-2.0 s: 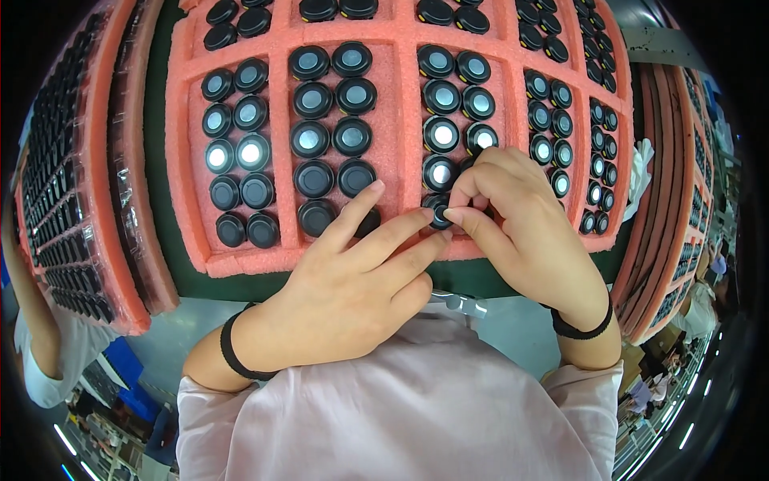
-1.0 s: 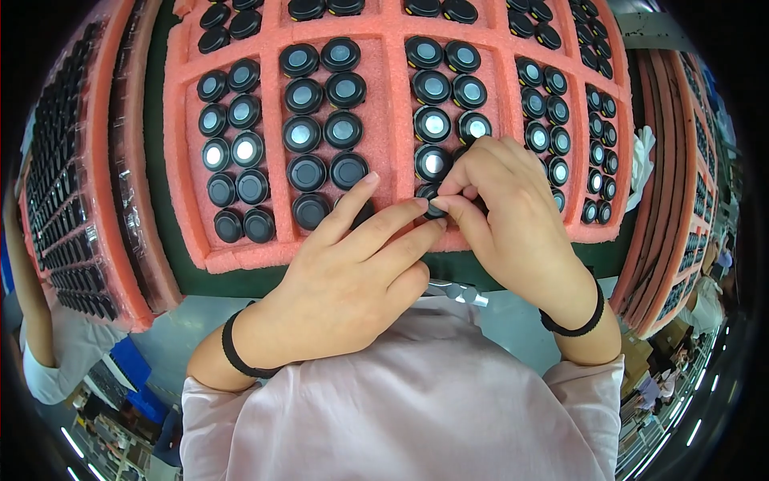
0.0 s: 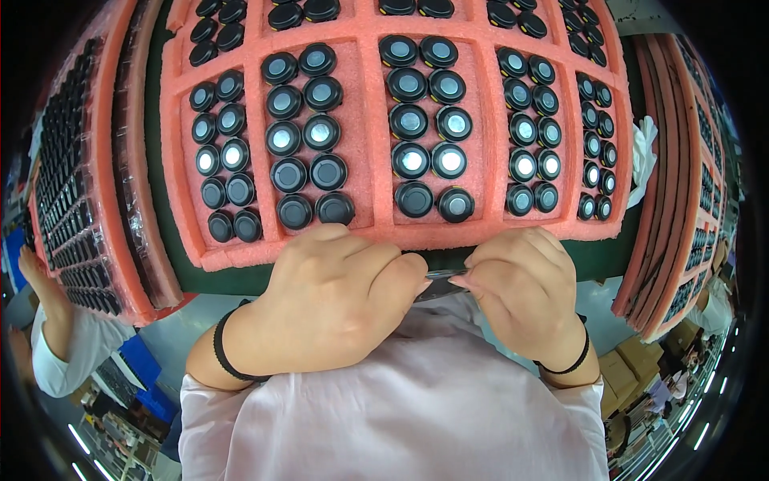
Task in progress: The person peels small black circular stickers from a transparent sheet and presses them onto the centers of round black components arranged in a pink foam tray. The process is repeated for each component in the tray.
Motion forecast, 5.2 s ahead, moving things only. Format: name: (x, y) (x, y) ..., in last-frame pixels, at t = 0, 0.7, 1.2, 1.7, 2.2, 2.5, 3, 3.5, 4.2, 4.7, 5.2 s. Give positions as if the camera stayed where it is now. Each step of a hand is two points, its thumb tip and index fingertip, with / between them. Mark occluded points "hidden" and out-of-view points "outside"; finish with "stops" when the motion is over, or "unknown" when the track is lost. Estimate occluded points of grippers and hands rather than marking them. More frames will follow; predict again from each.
transparent sheet of black stickers: (440, 286) (447, 289) (457, 301) (458, 299) (465, 300) (468, 287) (473, 283) (472, 276) (495, 297) stops
small black round sticker: (454, 280) (484, 244) (458, 207) stops
small black round sticker: hidden hidden hidden hidden hidden hidden hidden (515, 276) (520, 200) stops
left hand: (393, 288)/(407, 273) (398, 288)/(407, 275) (423, 287)/(411, 280) (424, 289)/(410, 282) (424, 287)/(413, 283) (419, 288)/(424, 275) (418, 284)/(431, 274) (427, 267)/(436, 257) (473, 278)/(466, 268) stops
right hand: (469, 287)/(471, 272) (470, 266)/(489, 248) (477, 211)/(482, 205) (476, 206)/(482, 201) (484, 207)/(489, 200) (486, 299)/(500, 283) (489, 289)/(516, 284) (501, 294)/(522, 282) (526, 208)/(533, 206) (524, 204)/(532, 198) (521, 202)/(532, 200)

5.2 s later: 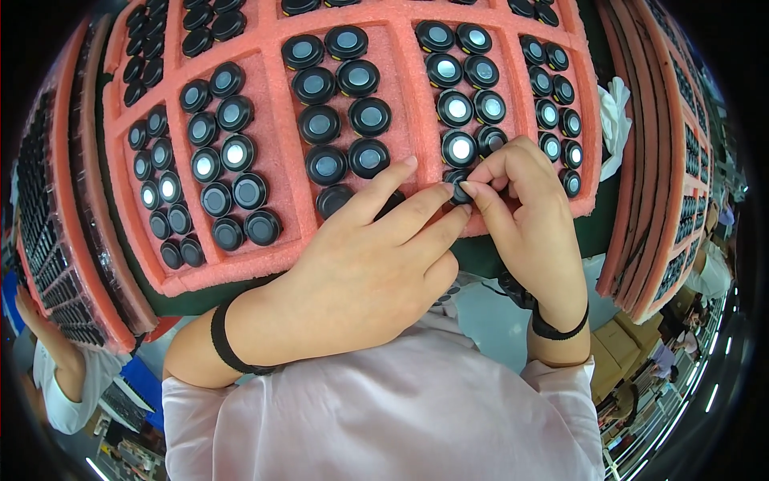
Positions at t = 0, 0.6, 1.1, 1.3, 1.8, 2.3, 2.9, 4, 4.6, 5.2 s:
transparent sheet of black stickers: (449, 292) (457, 288) (409, 342) (412, 384) (533, 429) (562, 439) (416, 370) (492, 295) (486, 287) (490, 265)
small black round sticker: hidden hidden hidden hidden hidden hidden hidden hidden (491, 283) (523, 230)
left hand: (423, 277)/(413, 266) (385, 305)/(394, 281) (355, 335)/(353, 316) (369, 372)/(368, 359) (432, 374)/(472, 358) (315, 403)/(319, 396) (415, 382)/(430, 369) (487, 307)/(482, 281) (488, 303)/(485, 274) (452, 261)/(461, 238)
right hand: (473, 187)/(484, 184) (473, 290)/(483, 274) (471, 369)/(472, 338) (455, 409)/(444, 389) (609, 462)/(606, 459) (593, 448)/(616, 460) (452, 374)/(464, 357) (489, 299)/(509, 284) (482, 281)/(502, 270) (517, 238)/(529, 225)

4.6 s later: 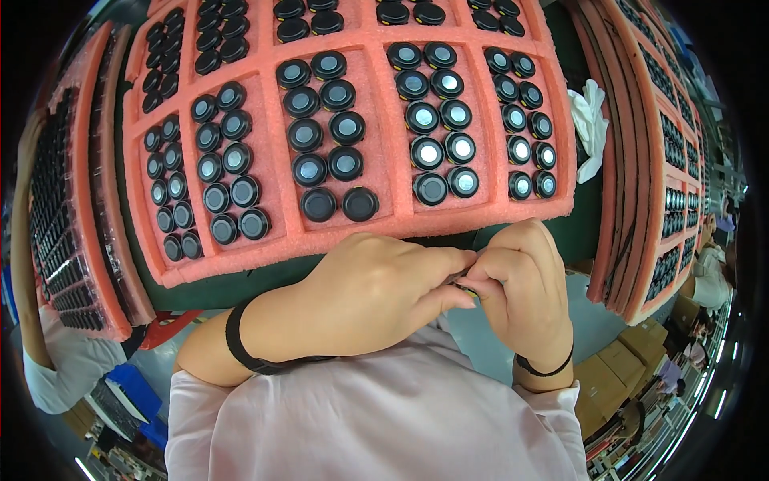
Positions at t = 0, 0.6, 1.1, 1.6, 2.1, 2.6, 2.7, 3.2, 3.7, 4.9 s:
transparent sheet of black stickers: (460, 284) (465, 263) (479, 272) (476, 275) (477, 276) (484, 270) (496, 269) (511, 272) (513, 271) (508, 283)
small black round sticker: (464, 278) (492, 224) (467, 181) stops
small black round sticker: hidden hidden hidden hidden hidden hidden hidden hidden (526, 272) (524, 186)
left hand: (462, 298)/(459, 270) (427, 259)/(436, 238) (427, 272)/(431, 254) (428, 262)/(429, 252) (426, 261)/(428, 249) (448, 263)/(467, 241) (461, 273)/(480, 245) (490, 281)/(487, 260) (494, 290)/(483, 264) (482, 266)/(472, 258)
right hand: (458, 280)/(474, 265) (488, 235)/(499, 221) (477, 183)/(484, 177) (476, 180)/(486, 173) (477, 178)/(486, 171) (486, 276)/(504, 252) (492, 280)/(513, 255) (505, 275)/(527, 260) (503, 279)/(526, 268) (529, 191)/(536, 189)

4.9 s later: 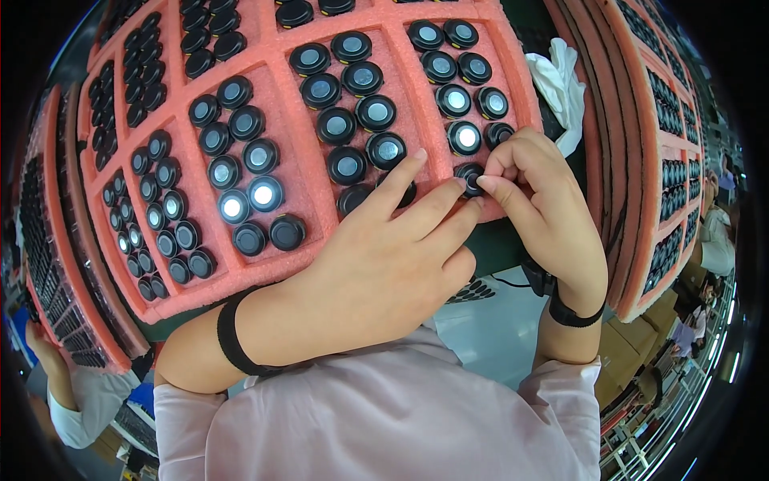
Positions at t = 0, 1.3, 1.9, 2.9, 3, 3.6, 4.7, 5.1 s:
transparent sheet of black stickers: (471, 290) (478, 281) (478, 272) (480, 273) (480, 272) (494, 283) stops
small black round sticker: hidden hidden hidden (487, 269) (488, 269) (520, 172) (505, 174) (503, 174)
left hand: (440, 273)/(427, 266) (447, 276)/(440, 255) (442, 278)/(446, 256) (449, 273)/(437, 264) (449, 272)/(437, 263) (474, 265)/(460, 252) unknown
right hand: (490, 180)/(499, 177) (502, 198)/(514, 188) (475, 276)/(498, 261) (479, 271)/(498, 258) (480, 270)/(499, 259) (520, 177)/(530, 174) (514, 173)/(525, 173) (514, 170)/(527, 169)

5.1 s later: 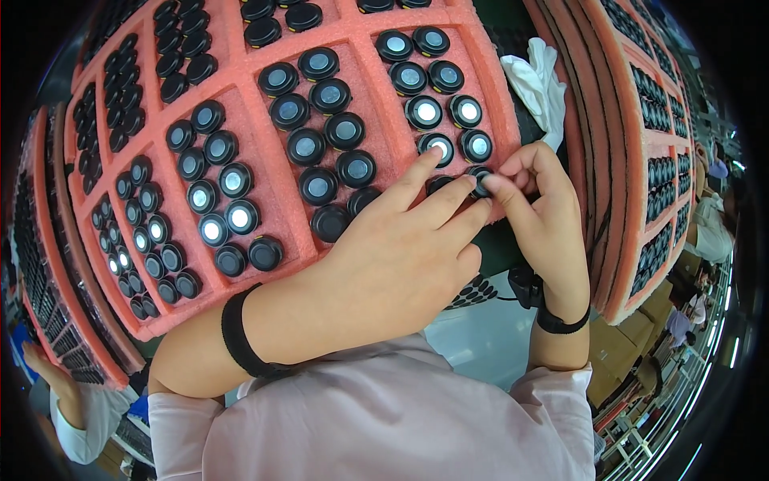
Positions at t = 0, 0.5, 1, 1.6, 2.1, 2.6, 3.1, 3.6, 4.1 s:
transparent sheet of black stickers: (473, 291) (452, 311) (396, 320) (279, 373) (159, 412) (179, 366) (167, 346) (181, 331) (178, 331)
small black round sticker: hidden hidden hidden hidden hidden (169, 373) (121, 350) (118, 265) (122, 264)
left hand: (458, 273)/(437, 261) (414, 327)/(404, 306) (350, 337)/(344, 300) (273, 375)/(237, 356) (175, 425)/(149, 415) (179, 371)/(163, 364) (165, 342)/(150, 329) (183, 324)/(163, 316) (182, 325)/(164, 318)
right hand: (493, 177)/(506, 174) (477, 278)/(499, 251) (404, 322)/(412, 297) (289, 377)/(268, 365) (188, 424)/(157, 421) (202, 359)/(173, 365) (144, 335)/(129, 328) (135, 249)/(130, 240) (140, 246)/(135, 240)

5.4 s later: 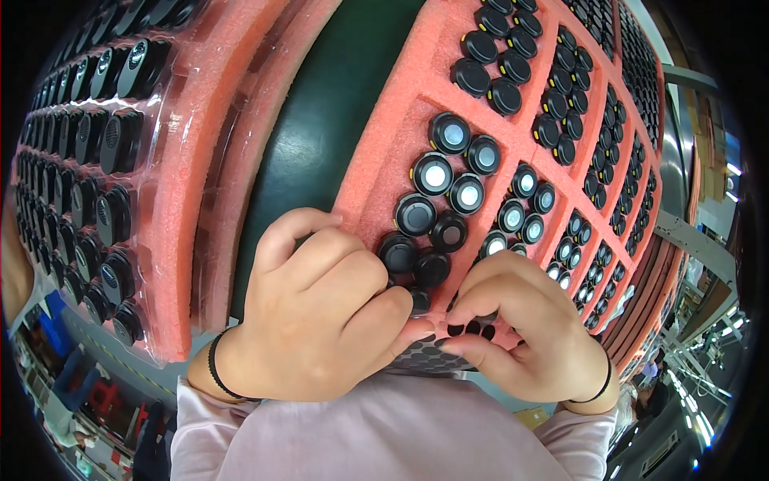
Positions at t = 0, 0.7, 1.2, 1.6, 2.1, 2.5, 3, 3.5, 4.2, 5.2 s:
transparent sheet of black stickers: (439, 344) (439, 335) (443, 326) (450, 351) (449, 349) (451, 350) (439, 333) (468, 324) (455, 324) (450, 324)
small black round sticker: hidden (463, 318) (483, 321) (453, 237) stops
small black round sticker: hidden hidden hidden hidden hidden hidden hidden hidden (465, 301) (465, 188)
left hand: (414, 335)/(395, 300) (432, 330)/(407, 299) (422, 317)/(396, 289) (432, 341)/(408, 319) (427, 335)/(401, 316) (429, 338)/(404, 319) (432, 322)/(402, 276) (435, 333)/(443, 290) (424, 318)/(438, 279) (431, 311)/(422, 267)
right hand: (445, 344)/(455, 323) (450, 331)/(477, 311) (472, 321)/(499, 302) (466, 241)/(479, 230) unknown

